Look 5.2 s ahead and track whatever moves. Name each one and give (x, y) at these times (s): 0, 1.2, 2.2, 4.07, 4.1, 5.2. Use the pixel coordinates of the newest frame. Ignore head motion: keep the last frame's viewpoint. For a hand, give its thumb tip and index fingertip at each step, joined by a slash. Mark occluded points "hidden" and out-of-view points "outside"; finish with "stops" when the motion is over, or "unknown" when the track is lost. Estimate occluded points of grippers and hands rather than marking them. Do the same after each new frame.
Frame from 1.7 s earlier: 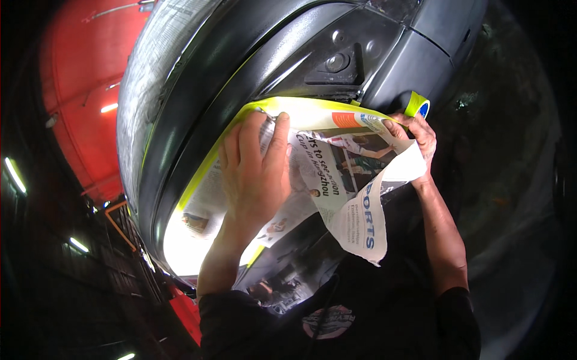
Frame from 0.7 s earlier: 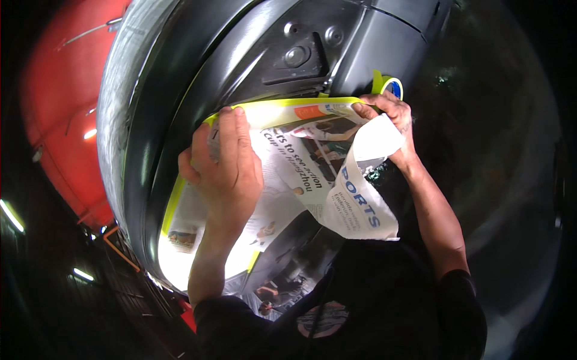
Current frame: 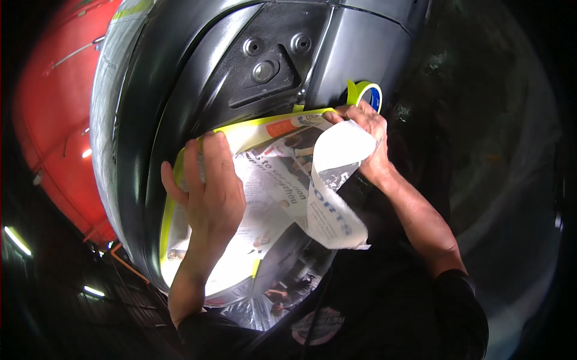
newspaper sheet with sports headline: (278, 180) (288, 182) (272, 177) (262, 209) (258, 210) (245, 203)
roll of yellow masking tape: (366, 96) (366, 94) (363, 101) (346, 97) stops
left hand: (221, 170)/(215, 141) (271, 159)/(276, 126) (346, 216)/(309, 181) (280, 127)/(289, 107) (280, 129)/(290, 108) (282, 119)/(291, 105)
right hand: (331, 122)/(332, 115) (330, 116)/(332, 110) (323, 119)/(331, 116) (313, 123)/(321, 113) (313, 123)/(321, 113) (312, 124)/(307, 113)

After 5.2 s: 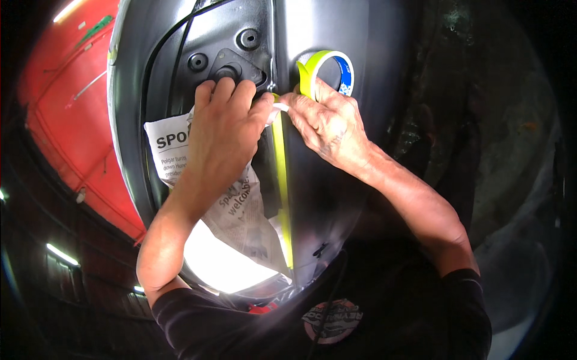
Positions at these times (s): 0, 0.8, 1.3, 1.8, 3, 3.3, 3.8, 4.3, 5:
newspaper sheet with sports headline: (233, 202) (230, 203) (232, 199) (233, 198) (233, 195) (263, 190) (260, 189) (276, 152) (300, 144)
roll of yellow masking tape: (328, 76) (320, 97) (341, 102) (316, 96) (333, 74) (322, 44) (301, 38) outside (421, 61)
left hand: (259, 112)/(267, 95) (259, 113)/(266, 97) (262, 111)/(267, 95) (263, 111)/(267, 96) (259, 206)/(221, 181) (360, 177)/(360, 151) (345, 174)/(321, 153) (355, 172)/(345, 147) (363, 167)/(366, 147)
right hand: (297, 109)/(286, 99) (281, 116)/(286, 119) (306, 132)/(296, 109) (287, 129)/(282, 118) (321, 109)/(299, 96) (292, 99)/(298, 75) (295, 99)/(296, 70) (327, 29)/(322, 12) (374, 43)/(388, 56)

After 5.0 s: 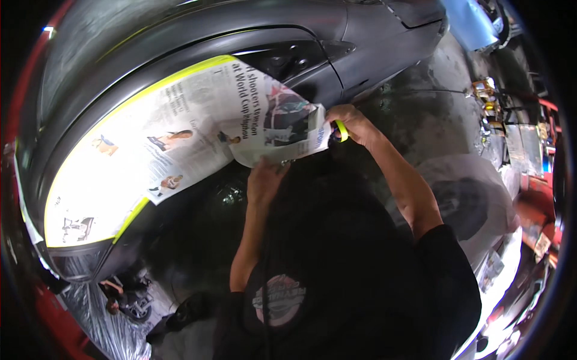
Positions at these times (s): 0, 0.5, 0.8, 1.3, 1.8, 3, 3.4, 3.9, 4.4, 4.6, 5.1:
newspaper sheet with sports headline: (234, 121) (239, 136) (240, 148) (221, 140) (188, 169) (225, 181) (225, 160) (195, 135) (207, 142) (211, 164) (187, 116)
roll of yellow masking tape: (339, 131) (316, 99) (322, 123) (297, 121) (206, 84) (117, 229) (130, 179) (182, 233) (181, 151) (183, 128) (190, 89)
left hand: (262, 161)/(267, 152) (286, 185)/(280, 174) (289, 211)/(281, 192) (245, 204)/(229, 196) (216, 196)/(213, 191) (233, 199)/(231, 193) (235, 192)/(231, 189) (293, 74)/(256, 108) (257, 68)/(242, 76) (235, 101)/(231, 98) (235, 96)/(233, 97)
right hand: (330, 112)/(326, 120) (312, 116)/(309, 116) (295, 116)/(293, 122) (295, 138)/(295, 137) (240, 151)/(205, 159) (203, 177)/(183, 197) (146, 143)/(153, 162) (244, 181)/(233, 202) (219, 204)/(215, 214) (246, 235)/(239, 244) (243, 109)/(221, 130)

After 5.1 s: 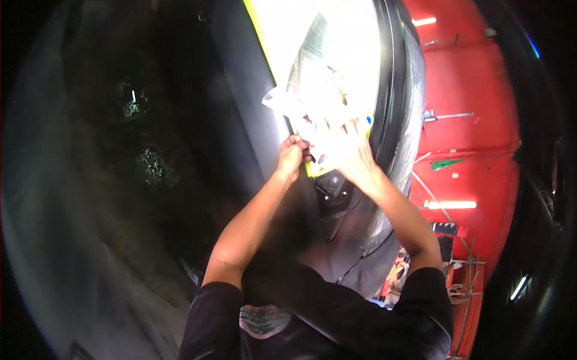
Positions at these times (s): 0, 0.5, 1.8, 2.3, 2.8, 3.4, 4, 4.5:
newspaper sheet with sports headline: (320, 103) (318, 102) (303, 97) (299, 96) (291, 107) (326, 101) (338, 154) (334, 114)
roll of yellow masking tape: (362, 124) (363, 98) (353, 159) (371, 69) (376, 94) hidden hidden (393, 64)
left hand: (305, 142)/(305, 140) (297, 124)/(275, 107) (257, 68)/(254, 70) (255, 71)/(253, 73) (239, 83)/(239, 82) (347, 45)/(345, 38) (359, 60)/(367, 52) (342, 183)/(318, 150)
right hand: (323, 150)/(317, 129) (311, 132)/(313, 104) (326, 162)/(330, 144) (337, 82)/(344, 64) (338, 120)/(335, 99) (302, 143)/(292, 123) (361, 106)/(357, 88) (410, 164)/(405, 148)

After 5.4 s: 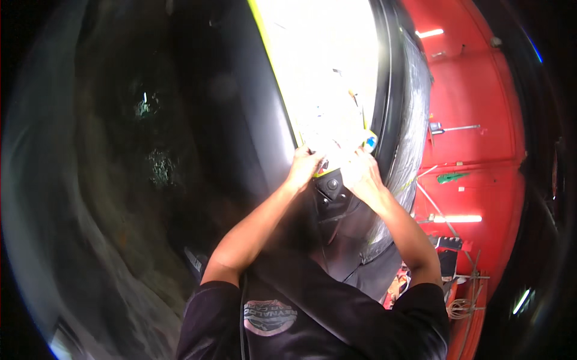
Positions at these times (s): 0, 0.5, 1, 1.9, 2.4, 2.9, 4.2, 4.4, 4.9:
newspaper sheet with sports headline: (332, 112) (320, 101) (316, 95) (327, 103) (351, 95) (330, 95) (319, 102) (318, 104) (313, 94)
roll of yellow masking tape: (367, 142) (370, 124) (361, 108) outside outside hidden (366, 126) (364, 130) hidden
left hand: (323, 152)/(324, 154) (310, 132)/(316, 133) (301, 127)/(302, 118) (314, 144)/(294, 125) (325, 125)/(308, 109) (335, 130)/(311, 106) (316, 129)/(301, 120) (309, 112)/(299, 107) (288, 100)/(292, 102)
right hand: (345, 163)/(338, 155) (346, 147)/(339, 129) (334, 131)/(329, 115) (364, 20)/(349, 15) (421, 31)/(416, 19) (299, 61)/(293, 51) (335, 147)/(333, 127) (335, 146)/(333, 126) (310, 148)/(314, 130)

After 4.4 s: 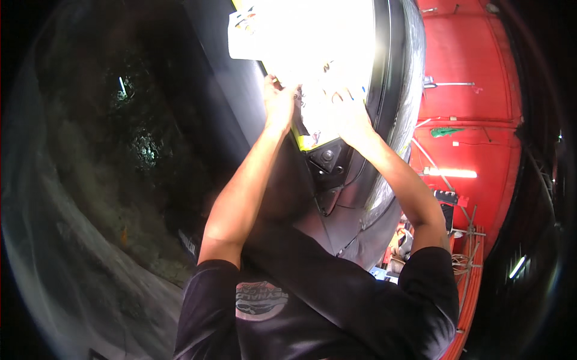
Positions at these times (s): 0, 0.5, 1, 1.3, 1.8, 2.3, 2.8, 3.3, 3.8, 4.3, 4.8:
newspaper sheet with sports headline: (305, 67) (298, 56) (302, 54) (310, 53) (303, 75) (291, 54) (318, 55) (334, 49) (313, 68) (314, 74) (314, 81)
roll of yellow masking tape: (359, 94) hidden hidden hidden (280, 152) (308, 171) (340, 159) (336, 155) (334, 154) (332, 153) (319, 160)
left hand: (295, 77)/(282, 72) (269, 65)/(274, 66) (262, 75)/(260, 74) (284, 54)/(282, 50) (272, 88)/(286, 72) (265, 56)/(278, 60) (270, 73)/(297, 73) (319, 106)/(334, 116) (339, 105)/(351, 114) (349, 113)/(356, 114) (348, 116)/(355, 113)
right hand: (327, 112)/(323, 90) (300, 117)/(302, 96) (302, 100)/(298, 79) (299, 99)/(290, 76) (259, 165)/(256, 148) (307, 148)/(311, 151) (338, 124)/(341, 127) (341, 122)/(341, 127) (342, 121)/(341, 126) (342, 121)/(344, 126) (335, 126)/(332, 133)

